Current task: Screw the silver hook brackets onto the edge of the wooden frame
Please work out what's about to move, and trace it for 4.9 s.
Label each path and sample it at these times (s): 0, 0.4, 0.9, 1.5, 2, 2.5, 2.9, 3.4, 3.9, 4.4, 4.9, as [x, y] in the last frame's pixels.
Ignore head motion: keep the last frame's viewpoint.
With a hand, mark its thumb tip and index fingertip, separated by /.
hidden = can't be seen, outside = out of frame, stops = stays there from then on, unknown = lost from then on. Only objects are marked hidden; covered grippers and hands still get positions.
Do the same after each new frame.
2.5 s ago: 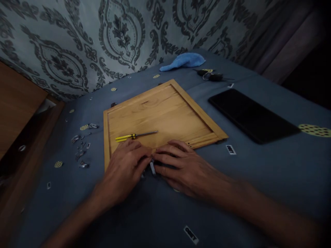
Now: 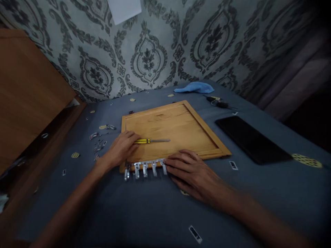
left hand: [139, 143]/[142, 141] [140, 142]/[139, 142] [158, 181]/[160, 156] [157, 179]/[162, 155] [164, 180]/[165, 154] [167, 177]/[163, 155] [167, 176]/[163, 156] [158, 179]/[161, 153] [160, 179]/[162, 153] [142, 144]/[143, 141] [144, 148]/[146, 146]

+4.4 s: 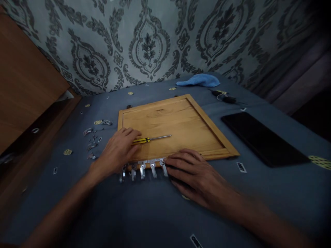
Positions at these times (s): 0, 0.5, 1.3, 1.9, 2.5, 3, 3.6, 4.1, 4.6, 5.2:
yellow-handled screwdriver: [148, 140] [147, 139] [150, 142] [149, 142] [150, 143] [146, 137] [154, 149] [156, 150] [159, 154] [159, 152]
left hand: [139, 142]/[141, 138] [142, 146]/[144, 143] [158, 181]/[160, 157] [139, 148]/[139, 145] [144, 143]/[141, 143] [139, 136]/[136, 134] [153, 148]/[152, 143] [156, 149]/[156, 142] [150, 154]/[163, 140] [158, 150]/[161, 137]

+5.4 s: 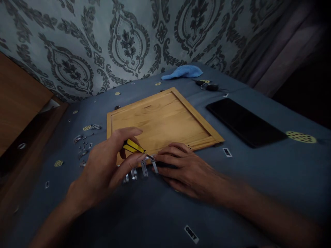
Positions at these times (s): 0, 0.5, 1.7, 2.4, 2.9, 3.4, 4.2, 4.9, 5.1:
yellow-handled screwdriver: [141, 151] [142, 151] [139, 146] [140, 143] [136, 146] [139, 147] [143, 148] stops
left hand: [139, 150]/[142, 135] [139, 152]/[141, 135] [142, 147]/[144, 132] [140, 143]/[148, 125] [132, 145]/[137, 125] [138, 148]/[145, 131] [140, 149]/[138, 128] [137, 142]/[149, 126] [135, 144]/[148, 121]

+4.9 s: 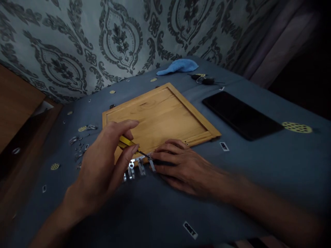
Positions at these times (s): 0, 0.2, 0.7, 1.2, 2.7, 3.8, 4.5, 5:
left hand: [130, 142]/[141, 124] [128, 144]/[140, 119] [132, 144]/[131, 119] [126, 147]/[125, 115] [132, 146]/[133, 130] [131, 149]/[137, 129] [132, 147]/[132, 129] [135, 148]/[136, 137]

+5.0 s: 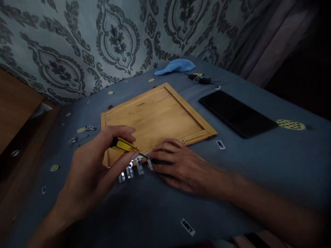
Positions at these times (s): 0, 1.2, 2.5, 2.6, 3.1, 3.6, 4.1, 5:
yellow-handled screwdriver: [135, 150] [127, 148] [138, 149] [137, 150] [132, 147] [135, 149] stops
left hand: [132, 148]/[133, 137] [119, 145]/[123, 123] [135, 148]/[135, 132] [135, 149]/[134, 134] [126, 147]/[129, 127] [129, 150]/[134, 134] [129, 149]/[132, 132] [129, 150]/[133, 130]

